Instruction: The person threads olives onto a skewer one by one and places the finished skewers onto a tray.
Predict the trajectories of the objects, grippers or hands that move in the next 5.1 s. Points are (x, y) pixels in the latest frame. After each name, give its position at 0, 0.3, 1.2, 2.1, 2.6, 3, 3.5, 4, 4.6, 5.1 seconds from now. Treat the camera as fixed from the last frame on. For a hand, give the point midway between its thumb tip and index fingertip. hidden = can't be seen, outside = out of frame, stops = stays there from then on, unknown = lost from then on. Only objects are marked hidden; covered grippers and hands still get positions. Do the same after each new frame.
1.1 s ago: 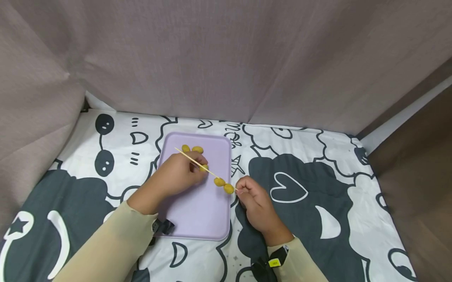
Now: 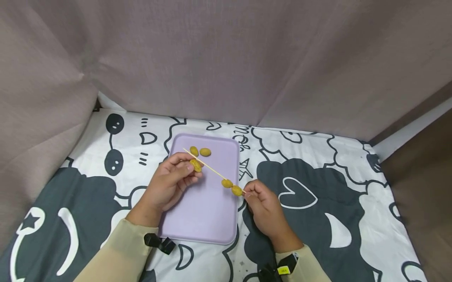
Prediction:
green olive: (196, 165) (194, 163) (197, 164) (173, 151) (171, 150) (176, 151) (184, 155) (189, 158) (193, 161) (197, 163)
left hand: (202, 163) (201, 162) (200, 166) (180, 149) (178, 149) (183, 151) (190, 157) (194, 160) (199, 164) (202, 167)

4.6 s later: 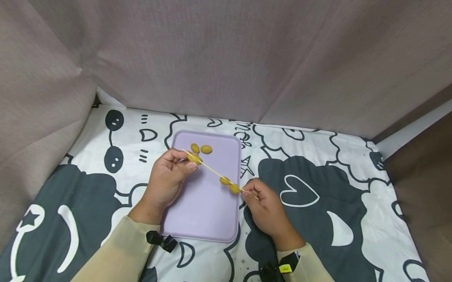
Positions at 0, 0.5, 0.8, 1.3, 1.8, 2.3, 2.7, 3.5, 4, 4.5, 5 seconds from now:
green olive: (194, 159) (198, 161) (200, 162) (203, 165) (205, 168) (208, 171) (209, 173) (210, 174) (210, 174) (214, 172) (217, 168)
left hand: (200, 162) (203, 165) (204, 167) (207, 170) (211, 173) (215, 175) (217, 176) (217, 177) (217, 176) (219, 172) (217, 158)

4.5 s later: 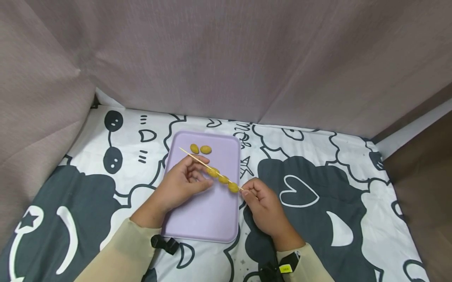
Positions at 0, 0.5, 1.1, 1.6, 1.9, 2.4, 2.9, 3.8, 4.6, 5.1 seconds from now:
wooden skewer with olives: (215, 171) (218, 167) (219, 164) (220, 164) (222, 162) (223, 163) (222, 165) (218, 168) (215, 170) (214, 170)
green olive: (213, 172) (216, 168) (219, 166) (219, 166) (221, 165) (222, 165) (221, 167) (217, 171) stops
green olive: (206, 150) (206, 150) (206, 150) (209, 151) (211, 152) (207, 160) (199, 158) (179, 147) stops
left hand: (218, 173) (216, 158) (217, 150) (217, 154) (220, 153) (216, 161) (209, 160) (191, 143) (187, 140) (188, 144)

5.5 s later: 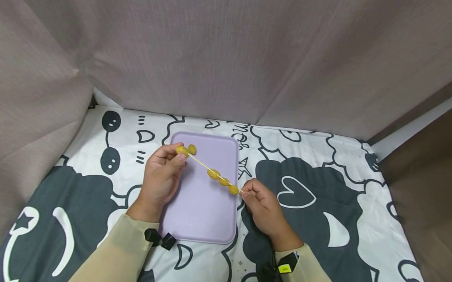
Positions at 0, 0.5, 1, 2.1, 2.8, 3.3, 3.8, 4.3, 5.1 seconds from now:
green olive: (182, 150) (190, 156) (194, 158) (200, 162) (201, 164) (201, 164) (204, 162) (207, 159) (207, 159)
left hand: (193, 150) (197, 159) (201, 161) (207, 167) (208, 168) (209, 168) (212, 166) (199, 149) (204, 152)

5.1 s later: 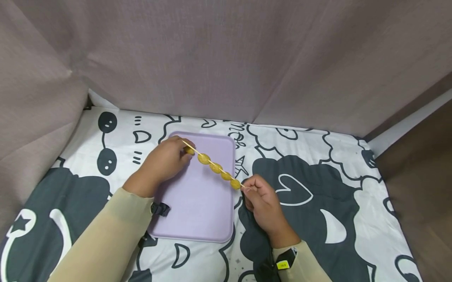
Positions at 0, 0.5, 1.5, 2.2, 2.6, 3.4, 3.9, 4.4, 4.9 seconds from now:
green olive: (189, 150) (192, 151) (175, 147) (171, 145) (173, 146) (180, 149) (183, 151) (186, 153) (188, 154)
left hand: (201, 151) (200, 148) (184, 143) (178, 140) (181, 142) (189, 147) (192, 149) (196, 151) (197, 152)

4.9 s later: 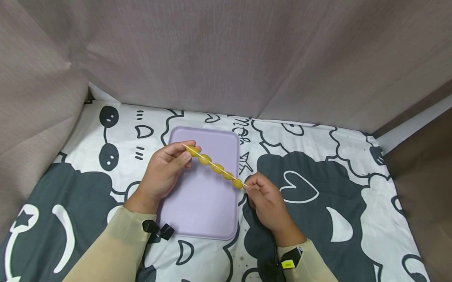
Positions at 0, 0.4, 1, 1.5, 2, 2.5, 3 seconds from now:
wooden skewer with olives: (217, 167) (216, 167) (213, 169) (209, 174) (219, 173) (224, 171) (219, 172)
green olive: (217, 168) (216, 168) (209, 166) (205, 172) (217, 166) (223, 164) (218, 166)
green olive: (205, 159) (203, 159) (198, 157) (196, 160) (213, 155) (221, 152) (217, 155)
green olive: (192, 151) (191, 150) (189, 146) (190, 148) (209, 144) (220, 142) (216, 143)
left hand: (201, 149) (201, 148) (195, 145) (198, 144) (195, 147) (191, 148) (190, 147)
right hand: (254, 188) (252, 188) (246, 192) (240, 206) (240, 206) (241, 204) (236, 204)

